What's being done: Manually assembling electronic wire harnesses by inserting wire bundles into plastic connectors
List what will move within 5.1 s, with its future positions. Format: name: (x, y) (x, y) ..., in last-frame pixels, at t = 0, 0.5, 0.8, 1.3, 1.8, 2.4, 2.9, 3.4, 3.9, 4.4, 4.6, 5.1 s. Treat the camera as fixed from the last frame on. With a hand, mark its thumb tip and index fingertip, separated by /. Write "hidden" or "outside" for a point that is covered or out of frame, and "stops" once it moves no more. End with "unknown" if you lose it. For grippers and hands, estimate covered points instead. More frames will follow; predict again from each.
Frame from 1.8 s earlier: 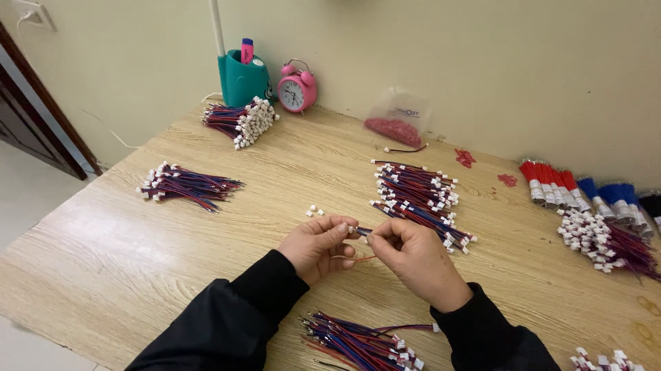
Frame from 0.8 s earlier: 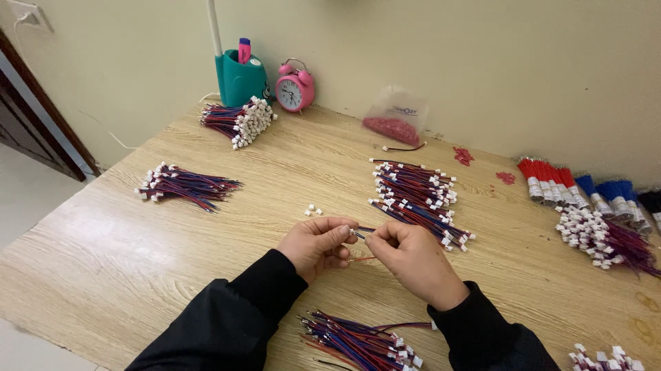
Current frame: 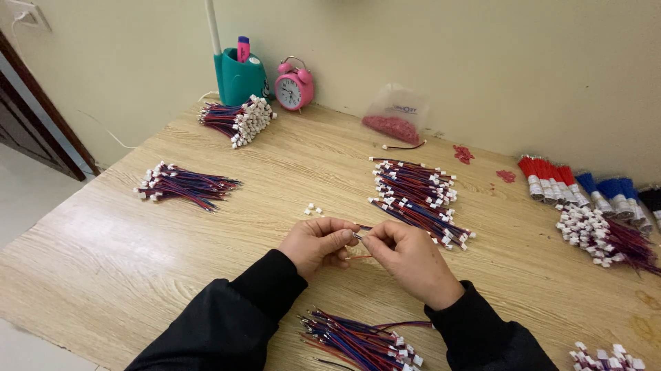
right hand: (368, 242)/(366, 244) (367, 241)/(363, 243) (368, 240)/(365, 244) (366, 236)/(360, 235) (358, 241)/(358, 233) (370, 236)/(361, 227) (371, 231)/(372, 244) (365, 237)/(371, 245) (366, 238)/(369, 248) (362, 239)/(370, 246) (363, 237)/(371, 249) (360, 238)/(365, 243)

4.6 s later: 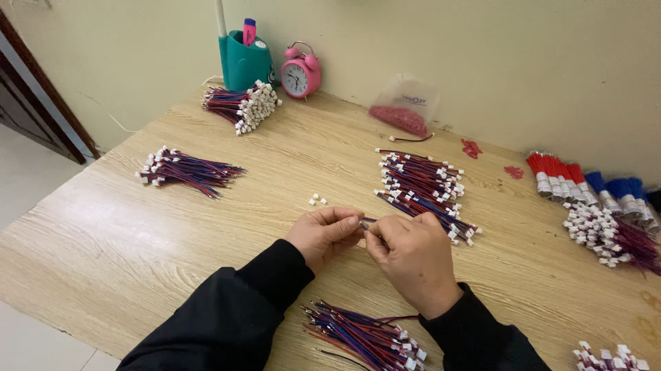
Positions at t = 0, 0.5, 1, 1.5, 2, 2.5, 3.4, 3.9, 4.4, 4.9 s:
red, blue and black wire harness: (369, 222) (368, 221) (367, 221) (367, 221) (368, 221) (368, 221) (369, 222) (400, 236) (402, 235) (376, 231)
red, blue and black wire harness: (401, 317) (401, 317) (401, 317) (401, 317) (401, 317) (401, 317) (401, 317) (401, 317) (431, 277) (369, 209)
left hand: (356, 221)/(359, 216) (356, 221)/(360, 218) (347, 215)/(349, 210) (352, 219)/(355, 213) (353, 220)/(356, 215) (356, 219)/(361, 217) (360, 222)/(362, 215) (368, 237)/(371, 226) (376, 259)/(382, 250) (354, 272)/(373, 273)
right hand: (371, 230)/(378, 242) (368, 231)/(372, 236) (353, 240)/(351, 235) (369, 229)/(374, 235) (371, 226)/(376, 234) (374, 224)/(376, 232) (373, 230)/(374, 227) (423, 328)/(425, 306) (460, 279)/(459, 266) (388, 219)/(386, 219)

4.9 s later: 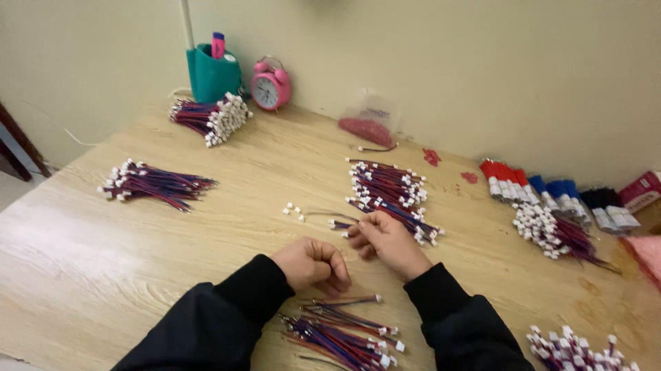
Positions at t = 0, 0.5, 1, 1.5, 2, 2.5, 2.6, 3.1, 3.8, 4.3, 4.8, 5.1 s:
red, blue and black wire harness: (341, 215) (357, 224) (353, 242) (344, 237) (340, 227) (337, 230) (338, 229) (333, 231) (340, 235) stops
left hand: (328, 276)/(347, 276) (324, 218)/(336, 206) (345, 243)/(346, 250) (328, 236)/(330, 234) (328, 223)/(330, 216) (327, 225)/(328, 225) (325, 224)/(327, 226) (327, 225)/(329, 227) (300, 221)/(303, 211) (313, 224)/(314, 217) (329, 234)/(329, 226) (330, 231)/(329, 229)
right hand: (360, 224)/(358, 224) (373, 229)/(374, 223) (353, 248)/(355, 234) (358, 239)/(363, 219) (347, 231)/(344, 233) (342, 232)/(340, 233) (342, 230)/(337, 232) (339, 235)/(333, 238) (343, 238)/(342, 239) stops

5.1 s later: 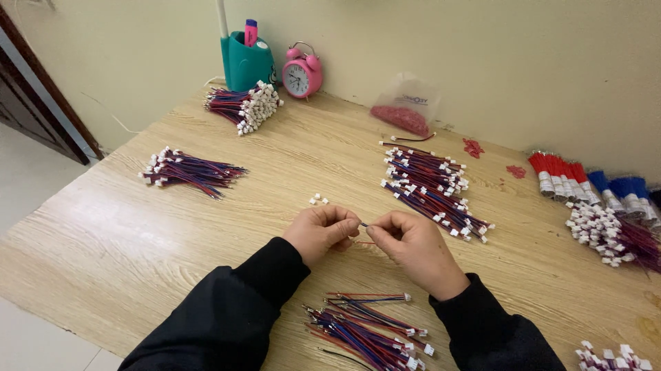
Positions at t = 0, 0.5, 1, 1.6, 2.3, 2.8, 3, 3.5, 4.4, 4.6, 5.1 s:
left hand: (358, 223)/(357, 221) (357, 221)/(357, 220) (354, 215)/(361, 213) (355, 217)/(359, 213) (358, 223)/(360, 218) (357, 223)/(359, 218) (359, 223)/(360, 219) (361, 224)/(362, 220) (356, 218)/(357, 207) stops

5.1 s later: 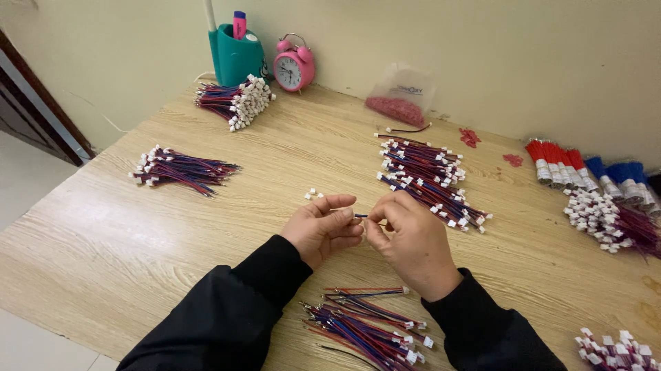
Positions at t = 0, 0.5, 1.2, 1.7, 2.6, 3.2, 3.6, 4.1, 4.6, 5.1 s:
red, blue and black wire harness: (364, 217) (363, 220) (395, 237) (383, 235) (383, 235) (383, 235) hidden hidden hidden hidden
red, blue and black wire harness: (367, 291) (367, 291) (368, 292) (388, 248) (381, 249) (382, 240) (367, 228) (365, 222) (364, 217) (367, 214)
left hand: (352, 214)/(353, 202) (354, 217)/(353, 204) (360, 224)/(362, 211) (381, 258)/(384, 241) (374, 248)/(372, 254) (348, 232)/(351, 232) (357, 229)/(361, 227) (354, 218)/(357, 216) (353, 211)/(356, 214) (350, 208)/(353, 209)
right hand: (370, 220)/(371, 224) (367, 220)/(369, 226) (398, 301)/(405, 285) (395, 255)/(409, 247) (376, 259)/(389, 250) (408, 249)/(412, 232) (368, 233)/(366, 240) (374, 226)/(373, 232) (371, 221)/(368, 225) (372, 214)/(372, 209)

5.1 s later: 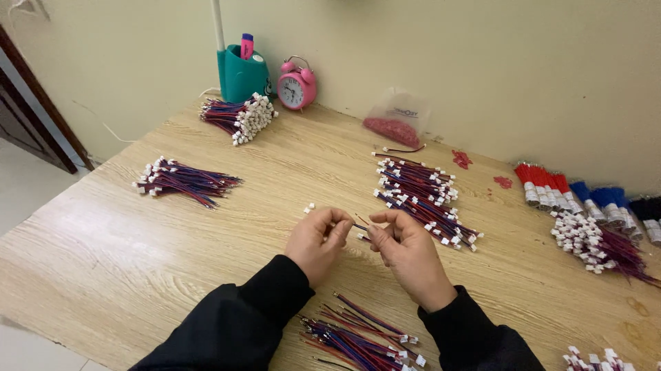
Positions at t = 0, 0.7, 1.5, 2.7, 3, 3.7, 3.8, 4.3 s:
red, blue and black wire harness: (365, 228) (360, 241) (359, 246) (359, 238) stops
left hand: (348, 221)/(351, 223) (294, 187)/(297, 180) (324, 210)/(322, 207) (348, 232)/(350, 234) stops
right hand: (370, 228)/(369, 223) (364, 243)/(364, 247) (364, 249)/(359, 247) (364, 240)/(362, 243) (362, 235)/(362, 245) (363, 238)/(364, 240) stops

